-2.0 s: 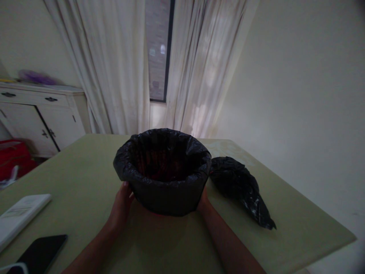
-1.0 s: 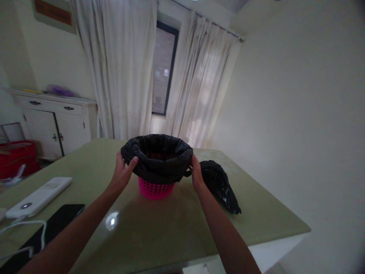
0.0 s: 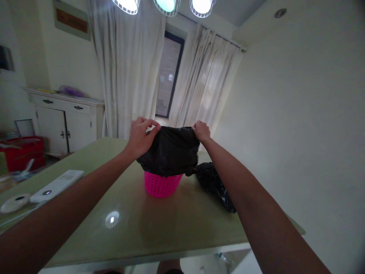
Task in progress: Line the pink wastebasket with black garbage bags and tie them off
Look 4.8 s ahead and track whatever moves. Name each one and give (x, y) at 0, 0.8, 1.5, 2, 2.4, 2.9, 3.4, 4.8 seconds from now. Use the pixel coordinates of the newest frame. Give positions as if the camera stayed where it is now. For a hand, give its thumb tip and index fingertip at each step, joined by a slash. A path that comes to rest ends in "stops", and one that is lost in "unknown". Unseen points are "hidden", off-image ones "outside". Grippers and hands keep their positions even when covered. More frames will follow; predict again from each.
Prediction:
empty black garbage bag: (170, 151) (137, 104) (107, 149) (111, 152) stops
filled black garbage bag: (213, 183) (213, 183) (214, 183) (226, 154) (185, 131) (174, 155) (170, 155) (169, 153)
left hand: (158, 126)/(158, 127) (125, 135)/(115, 125) (125, 155)/(122, 155) (156, 153)/(152, 161) (164, 164)/(159, 171) (162, 148)/(161, 150) (164, 146)/(166, 143) (148, 133)/(147, 132)
right hand: (194, 126)/(194, 127) (159, 74)/(158, 79) (204, 169)/(204, 160) (227, 132)/(229, 127) (209, 102)/(212, 104) (171, 144)/(171, 135) (171, 144)/(171, 148) (189, 158)/(182, 159)

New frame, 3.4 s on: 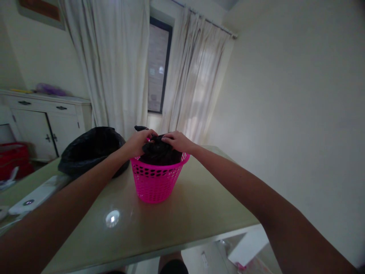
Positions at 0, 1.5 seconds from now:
left hand: (155, 143)/(157, 139) (136, 129)/(135, 128)
right hand: (162, 140)/(163, 144) (181, 153)/(174, 154)

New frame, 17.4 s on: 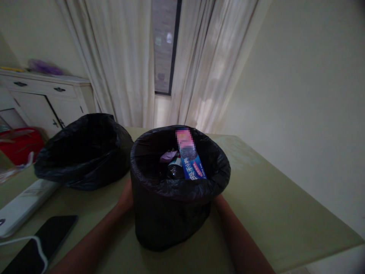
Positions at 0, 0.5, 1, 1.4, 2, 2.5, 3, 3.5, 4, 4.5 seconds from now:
filled black garbage bag: hidden (179, 183) (178, 182) (183, 174) (181, 174) (180, 174) (183, 175) (196, 180) (204, 195) (208, 156)

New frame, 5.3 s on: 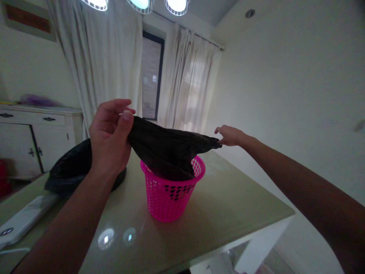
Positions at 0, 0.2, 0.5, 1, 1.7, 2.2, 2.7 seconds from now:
filled black garbage bag: (170, 151) (168, 152) (173, 148) (167, 162) (163, 155) (161, 162) (164, 164)
left hand: (136, 113)/(127, 101) (157, 159)/(109, 116) (145, 173)/(142, 162) (140, 138)/(148, 138) (127, 130)/(140, 134) (150, 136)/(151, 135) (148, 146)/(152, 134)
right hand: (219, 140)/(216, 134) (202, 124)/(195, 121) (146, 181)/(136, 169) (148, 154)/(149, 149) (193, 137)/(186, 120) (144, 150)/(145, 144) (145, 140)/(153, 142)

